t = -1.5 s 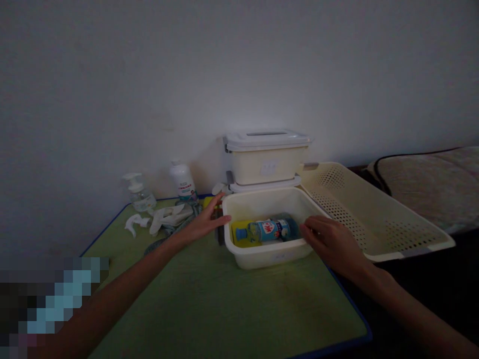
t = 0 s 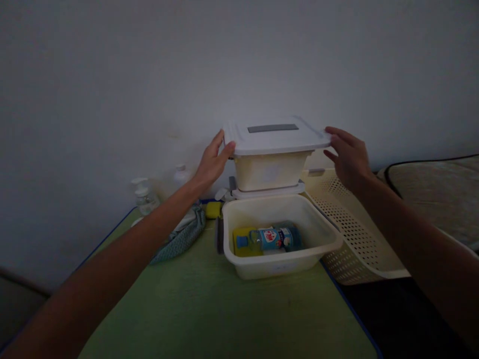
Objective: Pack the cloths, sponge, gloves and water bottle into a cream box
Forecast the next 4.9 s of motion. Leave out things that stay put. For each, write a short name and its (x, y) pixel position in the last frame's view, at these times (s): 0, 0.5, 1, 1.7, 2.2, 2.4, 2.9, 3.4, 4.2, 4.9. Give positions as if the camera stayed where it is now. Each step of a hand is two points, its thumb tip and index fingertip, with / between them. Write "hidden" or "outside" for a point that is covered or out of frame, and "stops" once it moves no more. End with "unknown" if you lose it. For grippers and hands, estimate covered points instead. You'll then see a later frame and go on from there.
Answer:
white lid with grey handle: (275, 133) (281, 181) (276, 217) (275, 223) stops
left hand: (236, 140)/(234, 129) (217, 212)/(204, 176) (224, 244)/(216, 214) (227, 250)/(227, 230) (233, 256)/(231, 221) (234, 254)/(232, 221) (246, 220)/(242, 200) (270, 227)/(259, 203) (266, 232)/(256, 206) (245, 215)/(233, 193)
right hand: (327, 137)/(322, 129) (363, 196)/(364, 175) (345, 236)/(339, 216) (340, 238)/(332, 223) (337, 234)/(327, 223) (337, 234)/(329, 225) (309, 199)/(304, 194) (288, 213)/(279, 206) (282, 212)/(279, 198) (290, 204)/(299, 197)

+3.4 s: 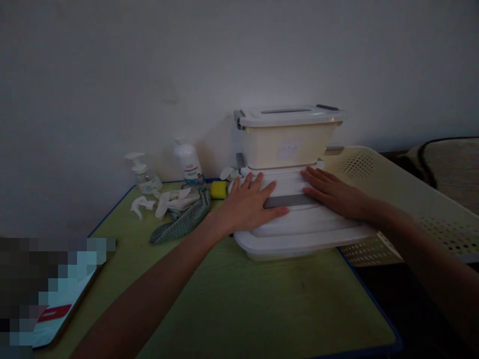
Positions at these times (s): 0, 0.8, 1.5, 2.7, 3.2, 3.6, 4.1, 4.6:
left hand: (291, 210)/(274, 182) (286, 215)/(271, 185) (259, 196)/(245, 171) (240, 223)/(230, 200) (231, 222)/(218, 197) (231, 222)/(216, 195) (234, 224)/(232, 200) (234, 223)/(225, 197)
right hand: (307, 194)/(295, 187) (301, 193)/(295, 177) (311, 184)/(319, 176) (343, 209)/(341, 193) (339, 208)/(348, 194) (340, 209)/(344, 193) (345, 210)/(335, 199) (344, 210)/(334, 199)

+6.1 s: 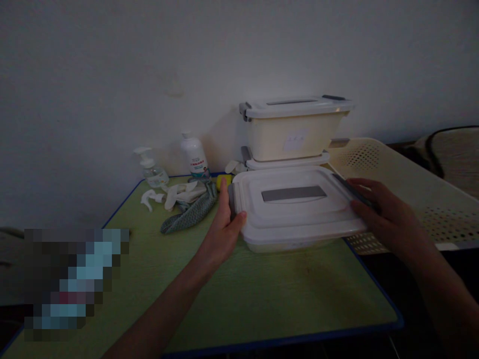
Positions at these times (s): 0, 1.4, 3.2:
white lid with grey handle: (295, 198) (295, 198) (303, 230)
cream lidded box with paper label: (293, 130) (293, 130) (301, 123)
left hand: (249, 208)/(223, 174) (243, 210)/(226, 181) (266, 154)/(259, 132)
right hand: (350, 201)/(346, 184) (356, 202)/(339, 187) (313, 146)/(321, 144)

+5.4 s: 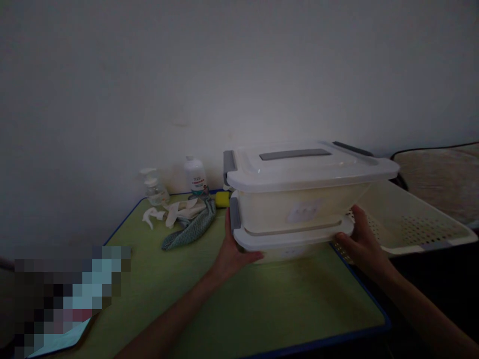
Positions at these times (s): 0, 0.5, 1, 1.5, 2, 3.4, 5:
cream plastic storage box: (293, 252) (293, 252) (306, 225) (297, 154) (287, 163) (281, 160) (281, 159)
white lid with grey handle: (293, 239) (293, 238) (310, 201) (298, 130) (289, 142) (282, 142) (280, 133)
cream lidded box with paper label: (301, 191) (301, 190) (330, 140) (314, 79) (292, 106) (288, 106) (302, 80)
left hand: (264, 254)/(233, 207) (262, 252)/(237, 206) (270, 222)/(240, 169) (271, 155)/(250, 109) (266, 163)/(247, 133) (263, 161)/(247, 133) unknown
right hand: (330, 228)/(337, 201) (331, 228)/(331, 211) (367, 188)/(359, 174) (346, 118)/(348, 116) (323, 135)/(325, 132) (315, 133)/(316, 133) (319, 112)/(325, 111)

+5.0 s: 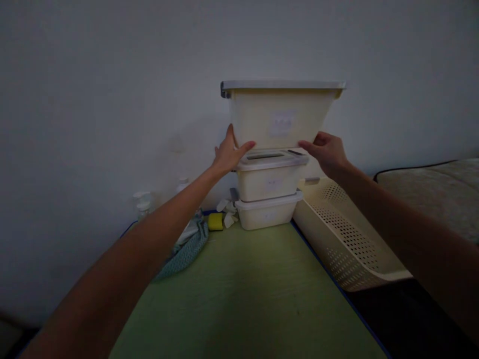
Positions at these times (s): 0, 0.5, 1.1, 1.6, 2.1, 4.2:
cream lidded box with paper label: (281, 115) (310, 165) (282, 251) (278, 257) (274, 256) (274, 254)
right hand: (297, 143)/(303, 141) (326, 207)/(341, 178) (297, 294)/(301, 284) (294, 297)/(302, 291) (325, 268)/(323, 244) (303, 229)/(296, 214)

